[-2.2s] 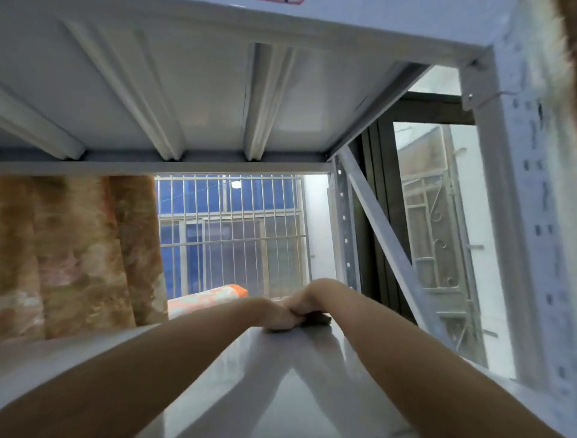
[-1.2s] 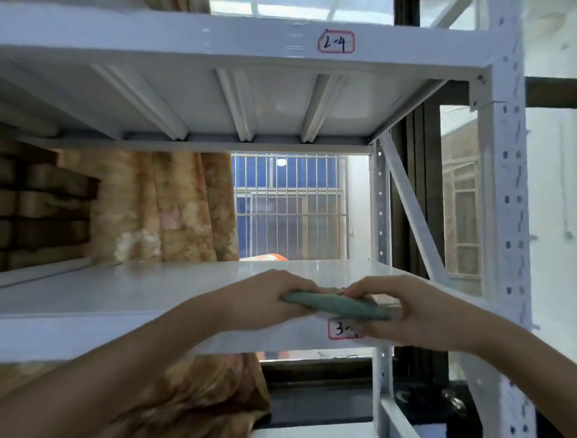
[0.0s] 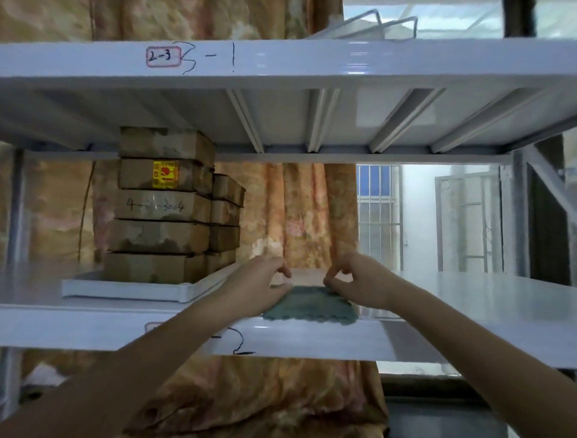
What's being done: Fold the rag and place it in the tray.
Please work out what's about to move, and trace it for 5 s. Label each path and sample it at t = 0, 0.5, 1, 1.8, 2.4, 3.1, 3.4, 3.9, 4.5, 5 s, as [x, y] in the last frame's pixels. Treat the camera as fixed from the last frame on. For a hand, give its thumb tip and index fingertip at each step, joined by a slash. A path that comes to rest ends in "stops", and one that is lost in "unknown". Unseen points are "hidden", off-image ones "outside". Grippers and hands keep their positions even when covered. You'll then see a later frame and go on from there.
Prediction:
green rag: [310, 304] [306, 302] [299, 297] [309, 302] [304, 298] [300, 323] [307, 318] [302, 276] [304, 298] [304, 301]
left hand: [295, 282]/[293, 276] [293, 293]/[298, 297] [290, 274]/[294, 287] [296, 270]/[288, 264] [284, 320]/[303, 301] [265, 348]/[288, 323] [272, 326]/[288, 322] [280, 251]/[291, 255] [291, 285]/[280, 274] [295, 287]/[277, 299]
right hand: [322, 279]/[324, 281] [318, 306]/[311, 305] [317, 300]/[315, 299] [324, 263]/[330, 263] [324, 316]/[313, 304] [332, 360]/[310, 318] [332, 342]/[317, 320] [332, 251]/[325, 258] [317, 279]/[318, 275] [312, 286]/[315, 293]

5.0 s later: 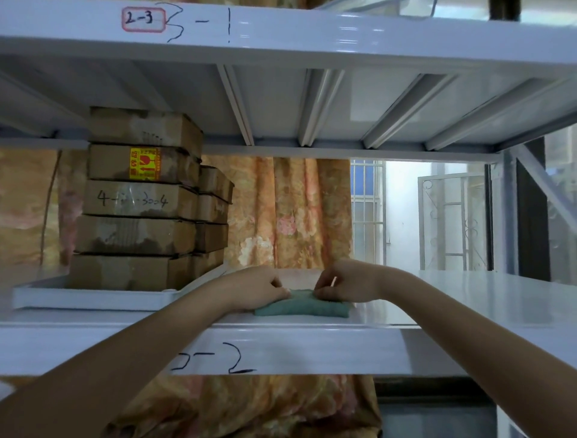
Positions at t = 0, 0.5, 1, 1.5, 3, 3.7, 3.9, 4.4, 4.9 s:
green rag: [303, 305] [301, 297] [309, 303] [306, 303] [297, 308] [298, 298] [297, 278] [295, 293] [267, 262]
left hand: [294, 290]/[274, 305] [268, 270]/[278, 270] [305, 280]/[305, 272] [295, 303]/[302, 284] [275, 286]/[287, 271] [285, 308]/[289, 298] [283, 268]/[283, 277] [279, 300]/[282, 276] [240, 245]/[237, 237]
right hand: [312, 290]/[315, 297] [315, 287]/[326, 287] [304, 276]/[300, 277] [318, 294]/[306, 276] [317, 292]/[309, 290] [321, 301]/[319, 302] [316, 262]/[309, 275] [313, 301]/[312, 281] [291, 257]/[284, 255]

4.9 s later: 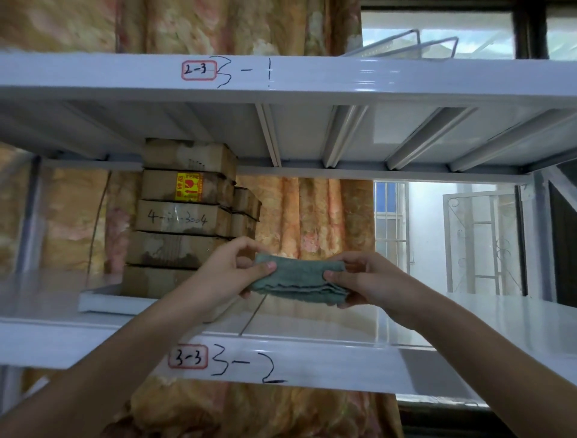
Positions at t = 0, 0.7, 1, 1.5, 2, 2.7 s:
green rag: [298, 279] [154, 272] [160, 285] [167, 292] [169, 295] [140, 295]
left hand: [275, 263]/[271, 255] [137, 255]/[114, 249] [141, 272]/[116, 265] [146, 277]/[122, 273] [139, 284]/[136, 281] [123, 302]/[151, 278]
right hand: [321, 276]/[315, 273] [182, 258]/[200, 252] [184, 272]/[203, 271] [203, 276]/[211, 279] [204, 286]/[209, 287] [135, 304]/[155, 294]

